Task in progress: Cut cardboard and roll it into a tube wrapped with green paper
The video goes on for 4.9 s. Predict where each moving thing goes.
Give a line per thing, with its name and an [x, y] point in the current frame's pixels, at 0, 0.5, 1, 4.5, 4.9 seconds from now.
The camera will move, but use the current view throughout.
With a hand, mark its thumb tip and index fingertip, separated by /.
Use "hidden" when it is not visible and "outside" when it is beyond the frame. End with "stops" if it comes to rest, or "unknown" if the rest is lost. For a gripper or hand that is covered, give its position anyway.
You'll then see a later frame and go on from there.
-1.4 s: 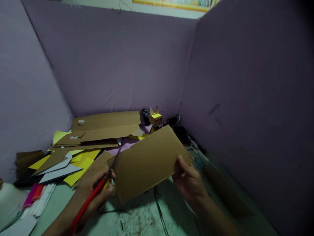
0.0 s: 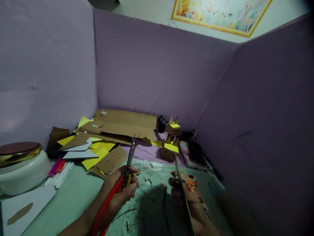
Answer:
brown cardboard sheet with green printed side: [183, 193] [171, 180] [160, 169] [194, 179] [193, 179]
scissors with red and yellow handles: [125, 178] [129, 190] [115, 176] [136, 191] [136, 191]
left hand: [137, 181]/[136, 173] [139, 211]/[143, 200] [129, 174]/[125, 168] [122, 204]/[138, 184] [123, 202]/[139, 184]

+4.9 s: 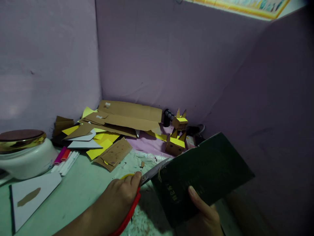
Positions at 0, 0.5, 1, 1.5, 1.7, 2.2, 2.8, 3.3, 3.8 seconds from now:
brown cardboard sheet with green printed side: [201, 176] [190, 178] [172, 185] [170, 189] [177, 185] [172, 185] [171, 186] [162, 189] [155, 174]
scissors with red and yellow handles: [139, 184] [134, 178] [132, 170] [136, 178] [134, 168] [136, 171] [139, 178] [133, 167] [124, 163]
left hand: [126, 194]/[143, 177] [135, 178]/[139, 176] [146, 180]/[142, 171] [142, 181]/[146, 172] [135, 177]/[141, 157] [140, 178]/[145, 162] [142, 183]/[145, 169] [145, 179]/[142, 167] [142, 170]/[135, 157]
right hand: [190, 182]/[189, 171] [187, 180]/[185, 171] [172, 198]/[164, 180] [184, 185]/[180, 169] [186, 183]/[184, 168] [188, 184]/[183, 166] [186, 184]/[178, 170] [190, 176]/[177, 174] [185, 174]/[172, 174]

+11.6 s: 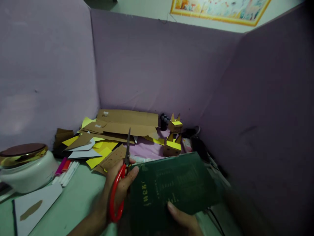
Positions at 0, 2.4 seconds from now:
brown cardboard sheet with green printed side: [172, 189] [237, 168]
scissors with red and yellow handles: [125, 169] [109, 157]
left hand: [137, 165]/[134, 163] [144, 167]/[140, 168]
right hand: [167, 201]/[159, 194] [246, 178]/[245, 173]

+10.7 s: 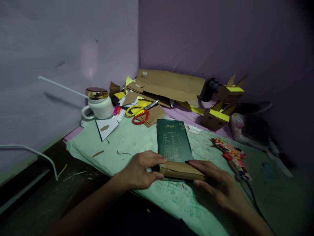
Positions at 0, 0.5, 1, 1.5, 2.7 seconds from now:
brown cardboard sheet with green printed side: [176, 152] [177, 153] [179, 152] [182, 151] [184, 150]
left hand: [165, 177]/[168, 162] [162, 168]/[168, 157] [162, 167]/[166, 155] [160, 164]/[162, 152] [164, 165]/[168, 155]
right hand: [195, 179]/[188, 164] [201, 185]/[196, 157] [203, 182]/[198, 160] [207, 177]/[206, 153] [215, 163]/[207, 171]

